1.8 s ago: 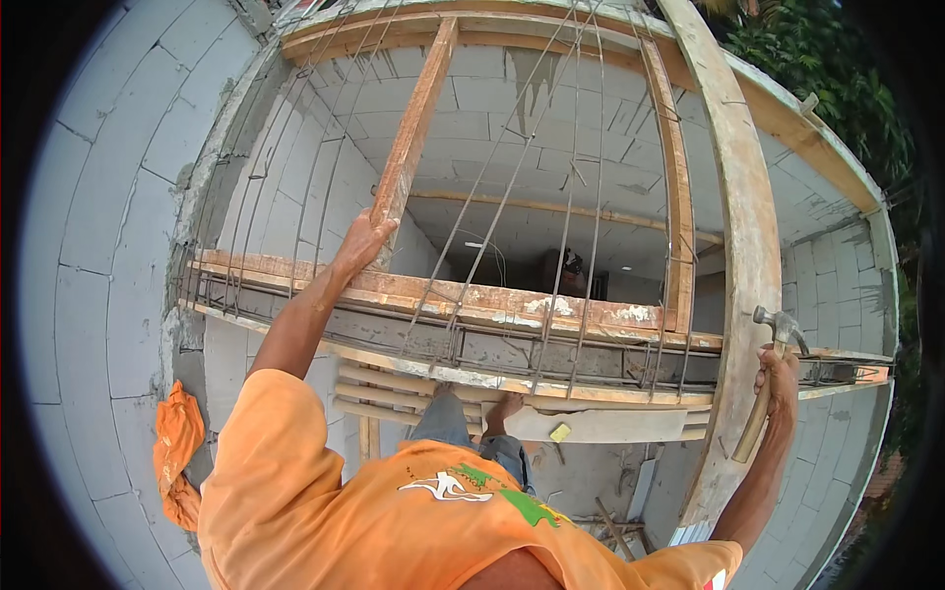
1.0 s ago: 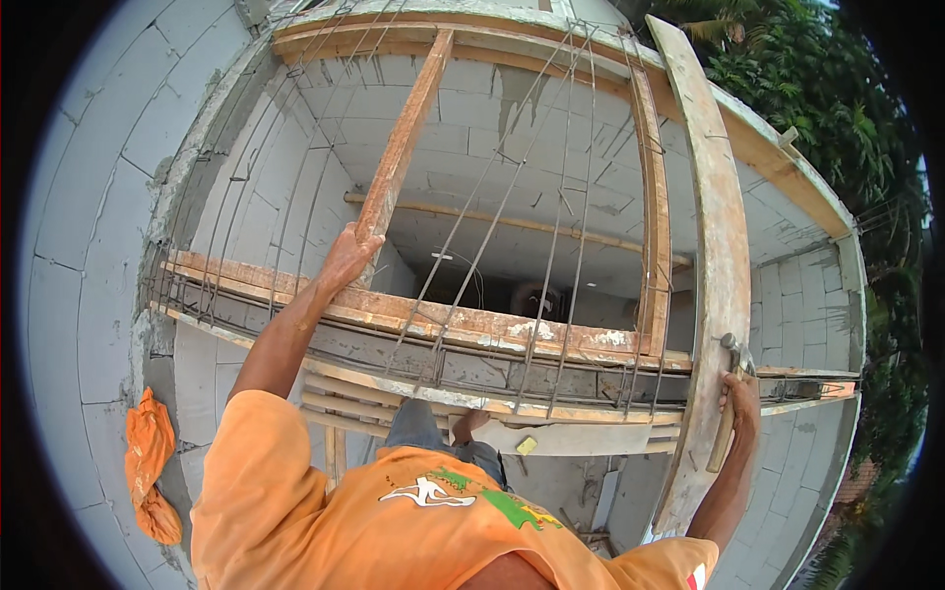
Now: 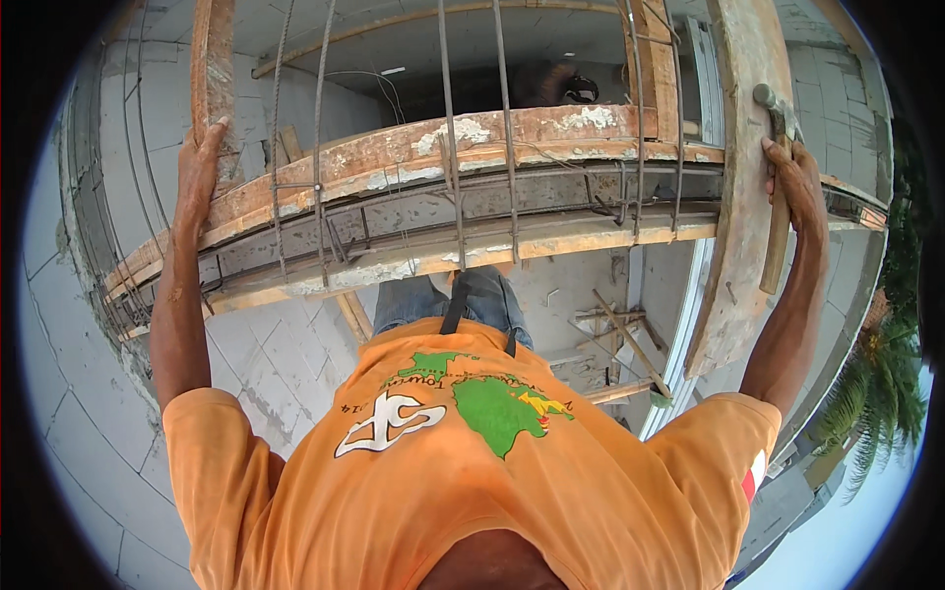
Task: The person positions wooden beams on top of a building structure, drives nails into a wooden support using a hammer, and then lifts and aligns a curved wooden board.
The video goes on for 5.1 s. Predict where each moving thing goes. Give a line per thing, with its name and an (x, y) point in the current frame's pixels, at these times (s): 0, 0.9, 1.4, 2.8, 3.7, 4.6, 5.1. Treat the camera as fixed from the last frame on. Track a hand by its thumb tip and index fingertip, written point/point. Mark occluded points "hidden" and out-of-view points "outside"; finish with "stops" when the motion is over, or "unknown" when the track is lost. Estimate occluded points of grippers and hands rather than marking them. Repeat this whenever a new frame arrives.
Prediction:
left hand: (225, 121)/(223, 128) (205, 118)/(209, 123) (225, 98)/(227, 104) (242, 90)/(243, 93) (237, 78)/(242, 92) (234, 75)/(236, 79) (238, 69)/(240, 68)
right hand: (767, 136)/(772, 156) (728, 435)/(740, 436) (455, 383)/(452, 384) (460, 337)/(463, 337) (437, 341)/(435, 343) (432, 334)/(432, 337) (427, 333)/(428, 331)

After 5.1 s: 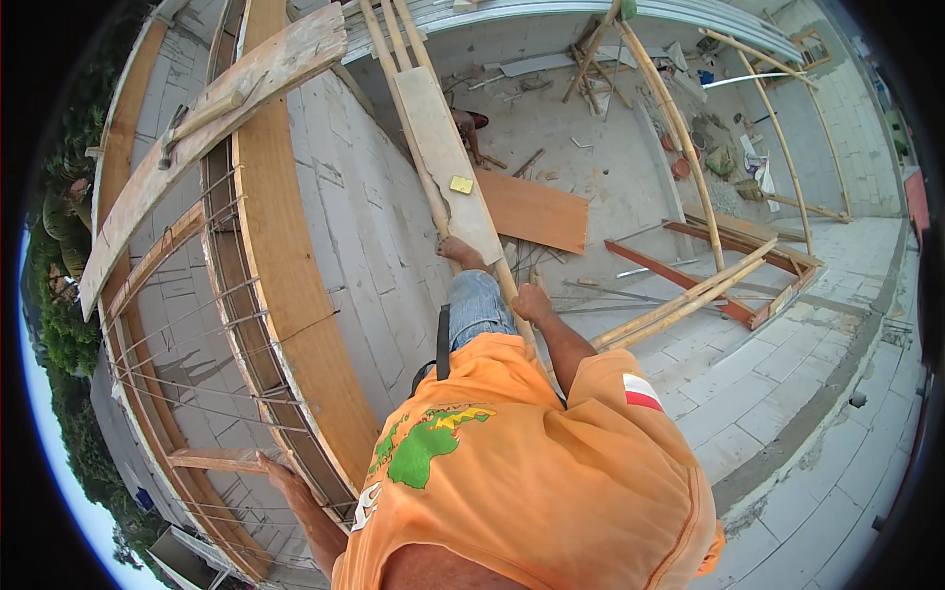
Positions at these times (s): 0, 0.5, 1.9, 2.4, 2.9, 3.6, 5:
left hand: (257, 451)/(273, 453) (254, 451)/(272, 454) (253, 454)/(269, 455) (250, 448)/(264, 454) (239, 438)/(251, 444) (245, 447)/(258, 451) (259, 445)/(276, 444)
right hand: (516, 298)/(520, 295) (522, 297)/(526, 297) (527, 292)/(530, 292) (517, 294)/(519, 294) (525, 296)/(526, 296) (533, 299)/(533, 299) (535, 283)/(541, 284)

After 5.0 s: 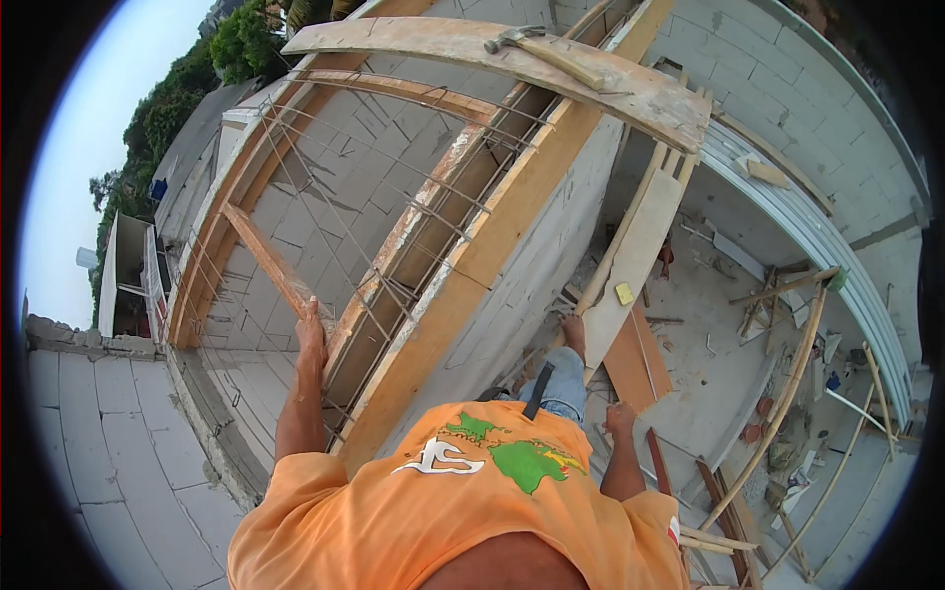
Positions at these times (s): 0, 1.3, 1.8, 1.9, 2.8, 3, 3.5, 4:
right hand: (611, 407)/(613, 410) (592, 399)/(593, 398) (599, 399)/(599, 398) (600, 398)/(601, 398) (597, 402)/(599, 403) (597, 401)/(598, 402) (598, 403)/(601, 403) (605, 400)/(605, 401)

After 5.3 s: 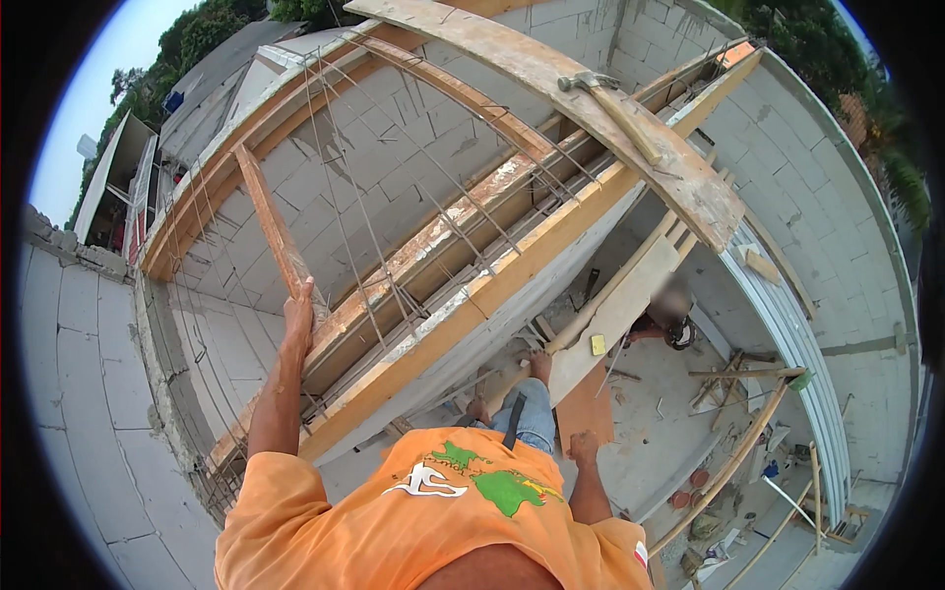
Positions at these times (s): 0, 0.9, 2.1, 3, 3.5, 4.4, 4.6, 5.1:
right hand: (571, 432)/(574, 436) (583, 405)/(586, 408) (566, 393)/(569, 397) stops

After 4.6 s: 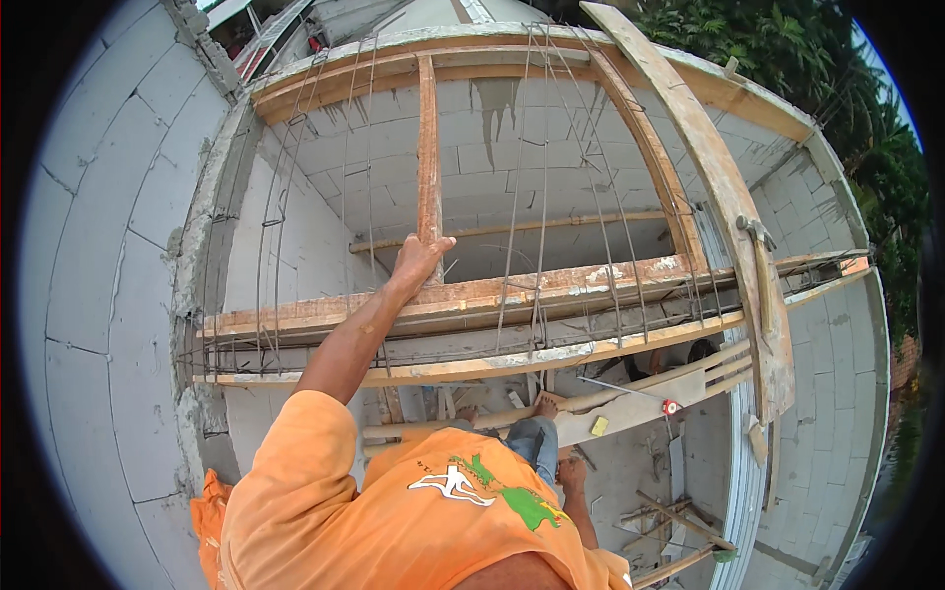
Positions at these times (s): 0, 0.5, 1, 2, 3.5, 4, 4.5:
right hand: (562, 459)/(560, 465) (565, 456)/(561, 463) (565, 453)/(565, 460) (560, 458)/(557, 464) (558, 458)/(557, 463) (569, 457)/(569, 458) (664, 405)/(660, 406)

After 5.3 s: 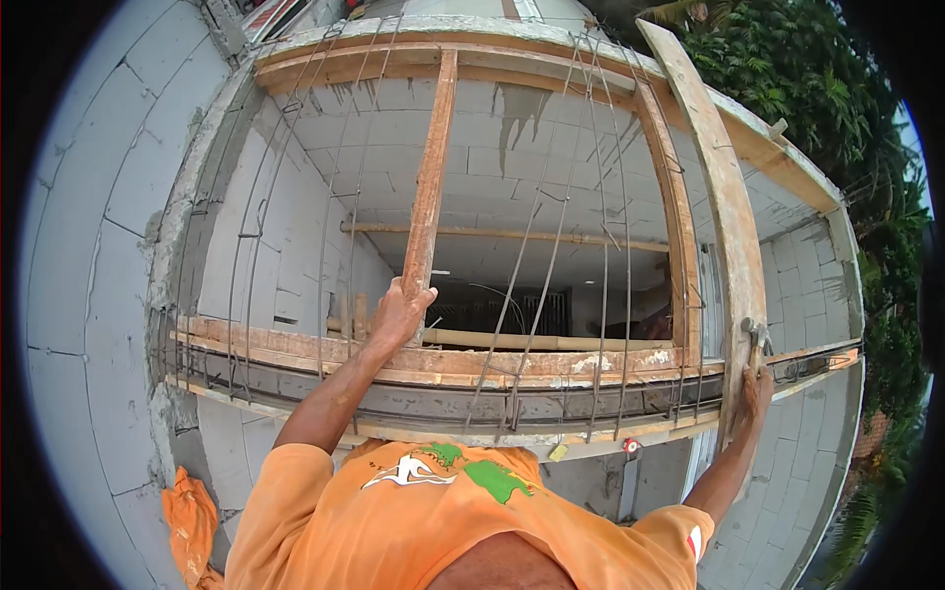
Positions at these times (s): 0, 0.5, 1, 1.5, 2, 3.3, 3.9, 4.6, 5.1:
claw hammer with wooden handle: (754, 363) (757, 342) (594, 288) (500, 288) (489, 286) (507, 259) (594, 258) (683, 350) (666, 335)
left hand: (432, 292)/(412, 285) (411, 267)/(390, 266) (298, 214)/(310, 218) (401, 220)/(423, 240) (441, 222)/(443, 227) (430, 225)/(435, 230) (434, 220)/(440, 230) (419, 216)/(436, 232) (418, 213)/(434, 231)
right hand: (749, 366)/(754, 367) (748, 351)/(746, 354) (585, 292)/(595, 285) (498, 302)/(512, 284) (489, 302)/(505, 301) (514, 284)/(524, 252) (596, 285)/(610, 254) (672, 355)/(689, 346) (536, 246)/(553, 259)

